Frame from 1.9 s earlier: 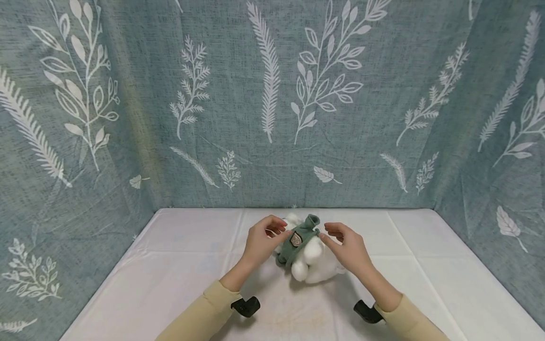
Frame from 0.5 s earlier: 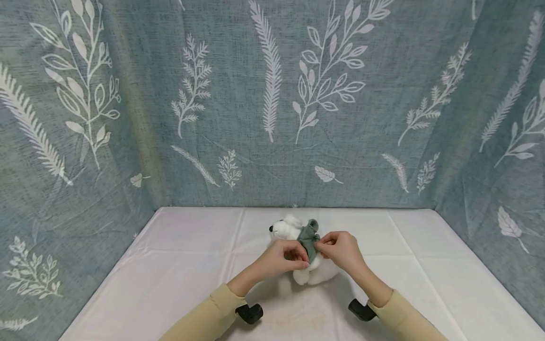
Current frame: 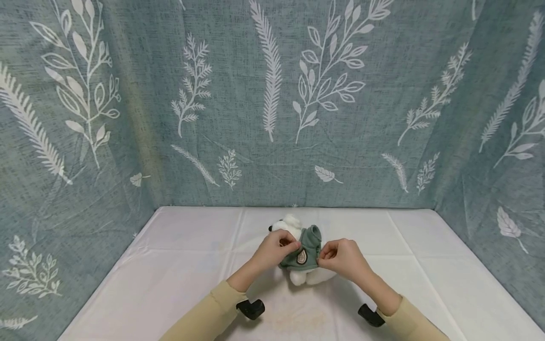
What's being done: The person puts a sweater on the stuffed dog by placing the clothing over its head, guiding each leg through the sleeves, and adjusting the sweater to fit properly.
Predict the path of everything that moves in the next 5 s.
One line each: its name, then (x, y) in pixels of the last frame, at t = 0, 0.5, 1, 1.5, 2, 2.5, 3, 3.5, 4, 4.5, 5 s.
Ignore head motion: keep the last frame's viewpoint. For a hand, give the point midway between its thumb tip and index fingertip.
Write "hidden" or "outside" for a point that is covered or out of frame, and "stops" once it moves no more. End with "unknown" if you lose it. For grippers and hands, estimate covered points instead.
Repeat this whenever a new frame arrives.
left hand: (288, 243) (281, 257) (286, 250) (285, 247) (290, 248) (292, 250) (295, 250) (296, 250) (296, 252) (292, 263) (284, 267)
right hand: (308, 258) (311, 262) (310, 261) (309, 229) (304, 233) (307, 241) (305, 245) (305, 246) (309, 242) (313, 243) (308, 245)

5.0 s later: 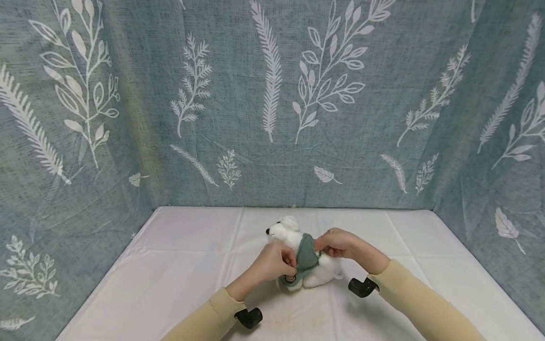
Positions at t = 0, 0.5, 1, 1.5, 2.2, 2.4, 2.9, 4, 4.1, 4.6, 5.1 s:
small green sweater: (305, 257) (302, 254) (305, 252) (307, 252) (298, 251) (297, 251) (298, 250) (293, 252) (293, 253) (299, 249) (298, 237)
left hand: (283, 267) (279, 258) (290, 245) (290, 246) (280, 237) (286, 232) (293, 228) (268, 255) (271, 259) (285, 261) (277, 242)
right hand: (308, 246) (304, 245) (300, 245) (303, 245) (305, 241) (307, 242) (304, 244) (294, 227) (291, 230) (301, 240) (305, 239)

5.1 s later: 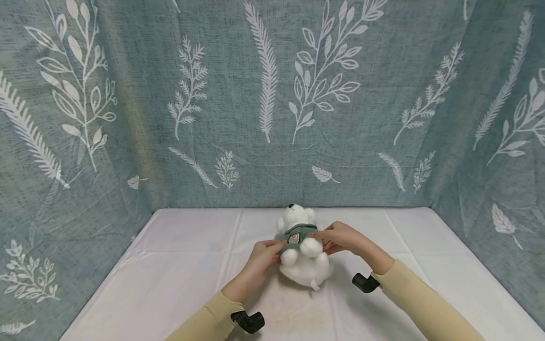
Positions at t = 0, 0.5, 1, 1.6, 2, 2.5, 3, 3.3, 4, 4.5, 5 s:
white stuffed dog: (302, 248) (294, 246) (298, 255) (297, 256) (300, 258) (297, 259) (303, 262) stops
small green sweater: (296, 237) (295, 234) (305, 247) (305, 243) (304, 243) (298, 243) (300, 247) stops
left hand: (275, 242) (272, 229) (286, 234) (273, 226) (278, 240) (280, 252) (282, 258) (277, 254) (276, 242) (278, 243) (279, 234)
right hand: (303, 239) (298, 243) (304, 265) (315, 253) (303, 246) (299, 241) (300, 236) (306, 242) (307, 246) (314, 247) (314, 247)

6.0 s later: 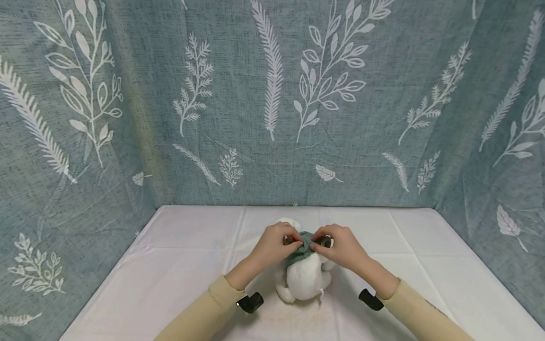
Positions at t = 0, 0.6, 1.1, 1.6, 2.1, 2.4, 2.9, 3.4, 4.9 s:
right hand: (299, 242) (301, 248) (299, 243) (298, 246) (306, 251) (306, 252) (304, 255) (303, 250) (304, 262)

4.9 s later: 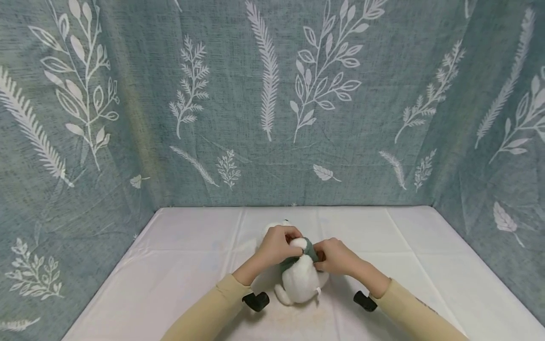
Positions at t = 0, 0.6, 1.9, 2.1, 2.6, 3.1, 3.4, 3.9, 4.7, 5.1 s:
white stuffed dog: (300, 263) (299, 264) (299, 261) (300, 261) (301, 256) (302, 246) (302, 236) (304, 228) (304, 235) (300, 246)
small green sweater: (309, 250) (301, 254) (301, 254) (302, 254) (306, 253) (307, 248) (307, 243) (305, 239) (304, 251) (302, 261)
left hand: (291, 244) (289, 237) (277, 245) (277, 243) (279, 237) (280, 233) (281, 231) (281, 231) (277, 240) (276, 249)
right hand: (302, 262) (302, 262) (301, 248) (302, 248) (304, 246) (305, 238) (306, 233) (306, 231) (306, 246) (305, 257)

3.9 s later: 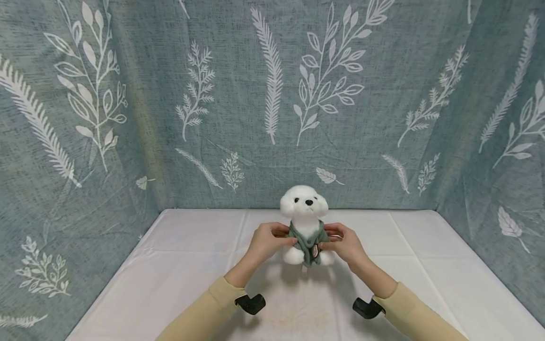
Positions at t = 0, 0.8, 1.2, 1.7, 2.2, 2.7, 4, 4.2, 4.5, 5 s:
white stuffed dog: (307, 230) (306, 238) (303, 249) (301, 251) (303, 252) (303, 253) (298, 246) stops
small green sweater: (307, 242) (306, 253) (305, 264) (306, 266) (308, 266) (307, 267) (299, 251) stops
left hand: (284, 233) (280, 242) (278, 251) (270, 238) (289, 220) (286, 222) (282, 213) stops
right hand: (309, 233) (309, 248) (308, 259) (312, 251) (296, 221) (299, 224) (306, 256) (313, 260) (316, 263) (309, 242)

